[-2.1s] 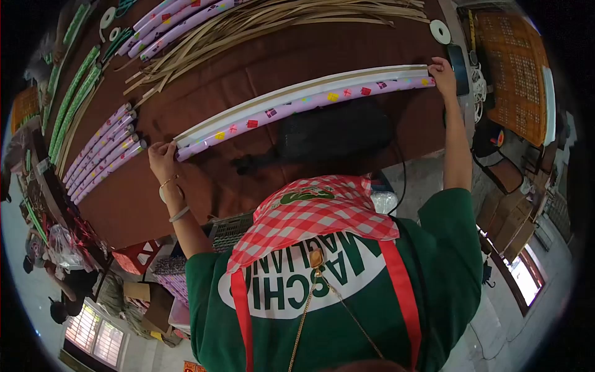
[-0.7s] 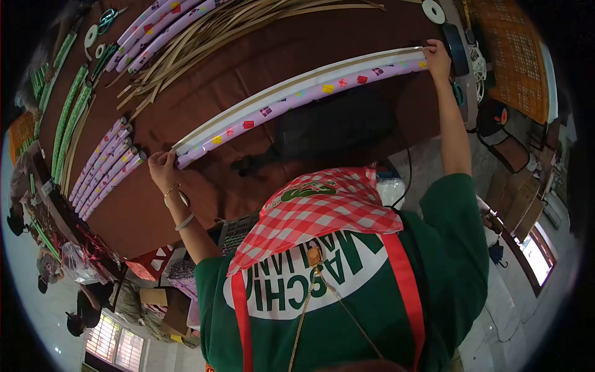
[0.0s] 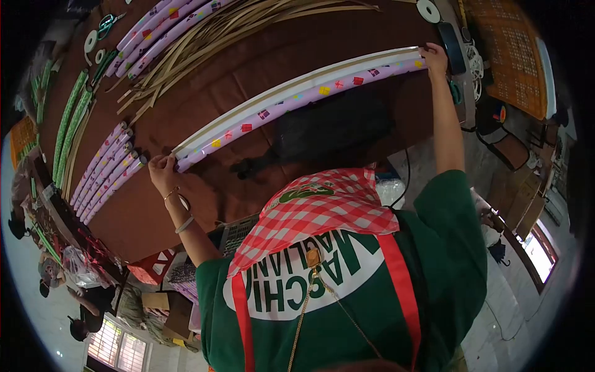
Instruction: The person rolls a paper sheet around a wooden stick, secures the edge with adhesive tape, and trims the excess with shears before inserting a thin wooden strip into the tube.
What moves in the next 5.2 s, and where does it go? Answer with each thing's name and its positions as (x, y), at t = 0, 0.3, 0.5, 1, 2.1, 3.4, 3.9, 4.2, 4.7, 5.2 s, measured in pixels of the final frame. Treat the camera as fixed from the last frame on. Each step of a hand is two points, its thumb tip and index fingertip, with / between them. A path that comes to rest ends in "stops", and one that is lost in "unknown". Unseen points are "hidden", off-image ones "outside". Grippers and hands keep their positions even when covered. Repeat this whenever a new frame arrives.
purple patterned paper roll: (296, 100) (295, 100) (296, 100) (297, 99) (309, 94) (296, 98) stops
thin wooden strip: (292, 86) (291, 86) (291, 86) (292, 86) (305, 81) (290, 85) (291, 86) (292, 86) (291, 83) (287, 87)
right hand: (420, 47)/(427, 44) (408, 49)/(414, 45) (408, 50)/(415, 47) (400, 52)/(403, 50) (365, 64)/(371, 63) (394, 54)/(398, 51) (374, 57)/(379, 57) (392, 54)/(397, 54) (422, 46)/(424, 46) (346, 62)/(351, 62)

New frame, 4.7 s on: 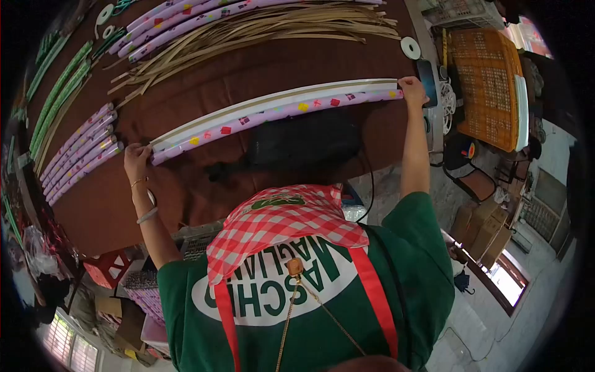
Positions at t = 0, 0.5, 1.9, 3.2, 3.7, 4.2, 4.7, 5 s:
right hand: (399, 80)/(401, 81) (327, 86)/(332, 86) (312, 90)/(321, 88) (316, 89)/(325, 88) (303, 91)/(312, 90) (305, 90)/(311, 90) (317, 83)/(319, 86) (369, 79)/(371, 80)

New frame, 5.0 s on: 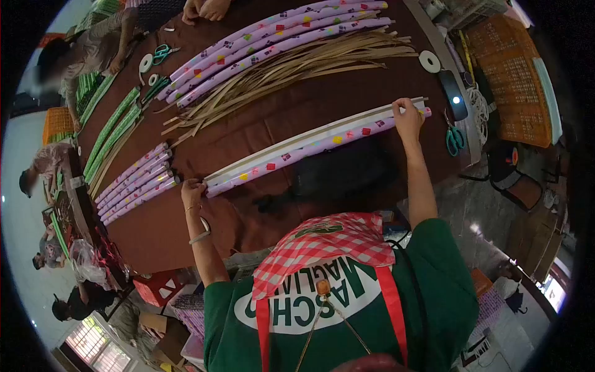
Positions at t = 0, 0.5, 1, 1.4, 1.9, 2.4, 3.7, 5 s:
teal-handled shears: (453, 137) (447, 131) (436, 151) (362, 151) (354, 154) (352, 151) (352, 147) (359, 145)
left hand: (204, 182)/(197, 180) (276, 137)/(275, 130) (321, 125)/(320, 121) (322, 134)/(322, 126) stops
right hand: (395, 103)/(397, 104) (445, 140)/(453, 130) (432, 159)/(442, 146) (359, 162)/(367, 139) (354, 162)/(357, 141) (351, 159)/(356, 140) stops

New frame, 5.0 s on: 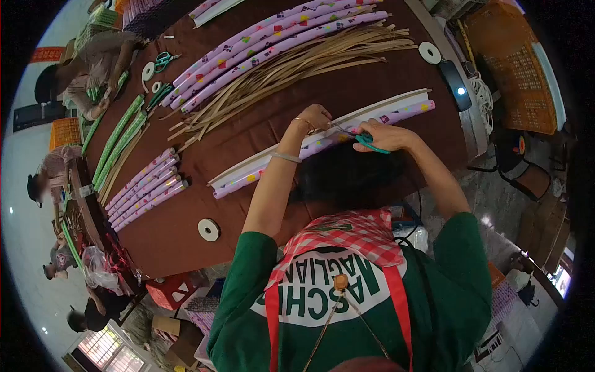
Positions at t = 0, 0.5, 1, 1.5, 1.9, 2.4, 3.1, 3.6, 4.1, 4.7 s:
purple patterned paper roll: (324, 141) (328, 140) (303, 150) (302, 148) (302, 151) (305, 151) (303, 152) (307, 147) stops
thin wooden strip: (322, 128) (323, 126) (298, 137) (298, 136) (298, 138) (297, 138) (297, 138) (301, 134) stops
teal-handled shears: (363, 139) (446, 122) (447, 128) stops
left hand: (328, 127)/(329, 120) (325, 125)/(321, 114) (325, 125)/(319, 111) (325, 126)/(321, 113) (337, 125)/(335, 114) (332, 135)/(332, 130) (334, 129)/(332, 125) (304, 126)/(299, 117) (273, 154)/(276, 145) (272, 162)/(273, 152)
right hand: (357, 150)/(363, 134) (439, 125)/(455, 119) (350, 121)/(349, 118) (341, 121)/(339, 117) (342, 118)/(340, 117) (338, 120)/(340, 117) (342, 120)/(338, 116) (337, 120)/(338, 118) (345, 113)/(346, 109) (335, 119)/(336, 116)

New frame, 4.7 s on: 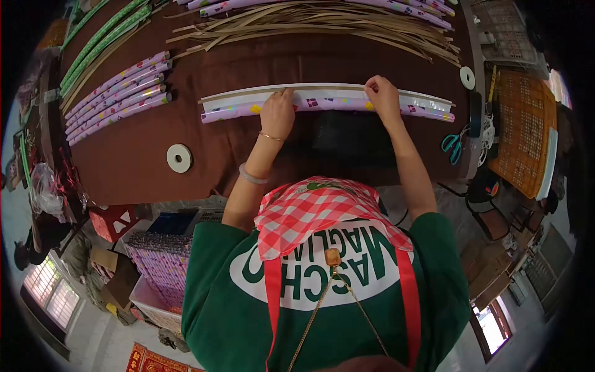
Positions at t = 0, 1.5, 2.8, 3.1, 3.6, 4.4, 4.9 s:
purple patterned paper roll: (333, 103) (334, 104) (336, 103) (335, 104) (330, 102) (330, 103) (312, 104)
thin wooden strip: (333, 87) (335, 87) (333, 87) (335, 87) (329, 85) (329, 87) (307, 85)
left hand: (286, 101)/(291, 91) (325, 97)/(328, 89) (333, 97)/(333, 93) (309, 96)/(321, 89) (310, 97)/(313, 91) (274, 97)/(287, 91) (278, 96)/(285, 91)
right hand: (367, 87)/(369, 84) (362, 89)/(369, 87) (357, 90)/(366, 78) (358, 90)/(366, 78) (333, 87)/(341, 77) (348, 89)/(355, 77) (309, 87)/(314, 79)

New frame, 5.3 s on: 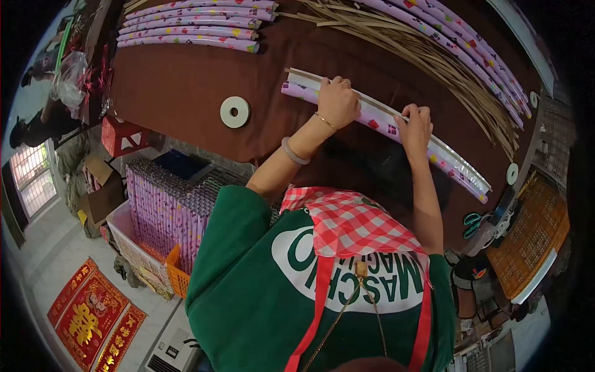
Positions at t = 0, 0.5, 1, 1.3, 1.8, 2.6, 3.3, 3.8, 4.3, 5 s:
purple patterned paper roll: (389, 127) (391, 130) (396, 135) (400, 136) (398, 133) (397, 133) (392, 131) (401, 135) stops
thin wooden strip: (393, 113) (396, 114) (402, 119) (406, 121) (404, 119) (403, 120) (401, 115) (407, 122) stops
left hand: (356, 103)/(356, 101) (323, 80)/(318, 79) (286, 72)/(278, 70) (286, 72)/(277, 70) (285, 72)/(277, 70) (289, 67)/(279, 63) (280, 67)/(277, 64) (290, 69)/(285, 67) (291, 70)/(289, 67) (291, 67)/(287, 63)
right hand: (398, 117)/(406, 113) (399, 118)/(408, 113) (398, 119)/(405, 113) (395, 118)/(404, 114) (397, 119)/(406, 116) (453, 161)/(457, 160) (428, 130)/(430, 127) (296, 74)/(298, 70) (294, 73)/(298, 69) (446, 195)/(449, 194)

